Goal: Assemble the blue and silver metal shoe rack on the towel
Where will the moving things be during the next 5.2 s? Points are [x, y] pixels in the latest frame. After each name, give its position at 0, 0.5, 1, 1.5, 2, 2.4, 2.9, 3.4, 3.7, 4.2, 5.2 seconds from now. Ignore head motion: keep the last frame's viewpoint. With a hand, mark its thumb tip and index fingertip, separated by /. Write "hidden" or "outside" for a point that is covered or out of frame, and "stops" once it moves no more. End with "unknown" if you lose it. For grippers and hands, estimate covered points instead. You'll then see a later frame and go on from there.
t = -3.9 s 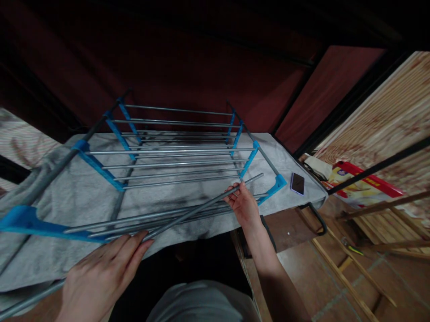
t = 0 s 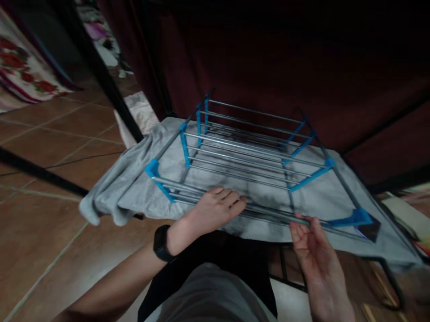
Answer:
silver metal rod: [259, 210] [253, 208] [251, 203] [235, 196] [229, 221] [230, 222] [229, 220] [232, 219] [228, 219] [229, 218] [246, 230]
right hand: [309, 217]/[311, 218] [306, 205]/[299, 205] [300, 203]/[298, 202] [288, 202]/[290, 200] [276, 235]/[276, 229] [268, 232]/[269, 229] [266, 233]/[266, 228] [269, 228]/[270, 228] [270, 228]/[272, 226] [277, 226]/[279, 228] [296, 231]/[292, 229]

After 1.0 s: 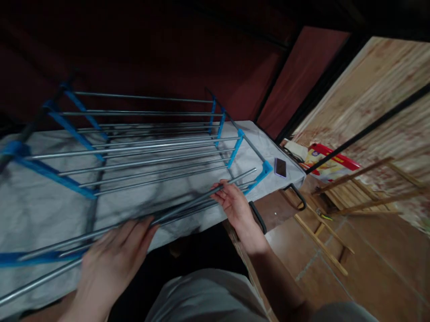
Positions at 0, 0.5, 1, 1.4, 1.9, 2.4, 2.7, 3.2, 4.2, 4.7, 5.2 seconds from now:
silver metal rod: [180, 209] [164, 209] [170, 238] [178, 234] [178, 232] [181, 229] [176, 232] [176, 230] [194, 233] [195, 233] [195, 224]
left hand: [148, 234]/[159, 213] [140, 223]/[149, 212] [143, 256]/[151, 244] [154, 250]/[166, 238] [158, 247]/[170, 235] [151, 249]/[170, 230] [146, 251]/[166, 230] [152, 246]/[159, 235] [166, 258]/[168, 248] [162, 267]/[164, 250] [159, 263]/[161, 243]
right hand: [225, 184]/[225, 184] [220, 186]/[221, 183] [222, 221]/[221, 214] [219, 219]/[219, 215] [220, 219]/[219, 214] [220, 214]/[221, 213] [221, 213]/[223, 210] [225, 209]/[228, 208] [234, 207]/[233, 206] [231, 206]/[229, 203] [234, 196]/[232, 196]

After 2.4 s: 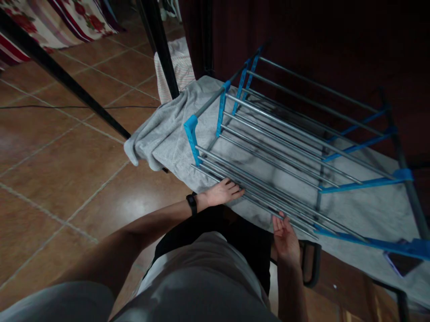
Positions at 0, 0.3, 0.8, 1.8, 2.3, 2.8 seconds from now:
silver metal rod: [250, 199] [246, 197] [248, 196] [265, 213] [275, 217] [285, 212]
left hand: [231, 193]/[245, 192] [227, 191]/[242, 190] [228, 191]/[235, 188] [235, 208]/[237, 202] [237, 212]/[241, 203] [241, 209]/[249, 198]
right hand: [285, 219]/[286, 219] [287, 219]/[289, 219] [296, 221]/[297, 223] [324, 234]/[317, 230] [335, 234]/[328, 227] [354, 230]/[341, 226]

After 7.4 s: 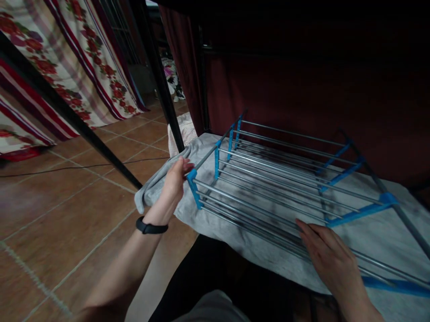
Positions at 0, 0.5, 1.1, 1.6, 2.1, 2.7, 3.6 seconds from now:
left hand: [186, 157]/[192, 162] [200, 162]/[208, 172] [204, 166]/[210, 174] stops
right hand: [304, 238]/[296, 221] [301, 237]/[296, 223] [305, 235]/[299, 224] [304, 234]/[298, 224] [296, 233]/[298, 224] stops

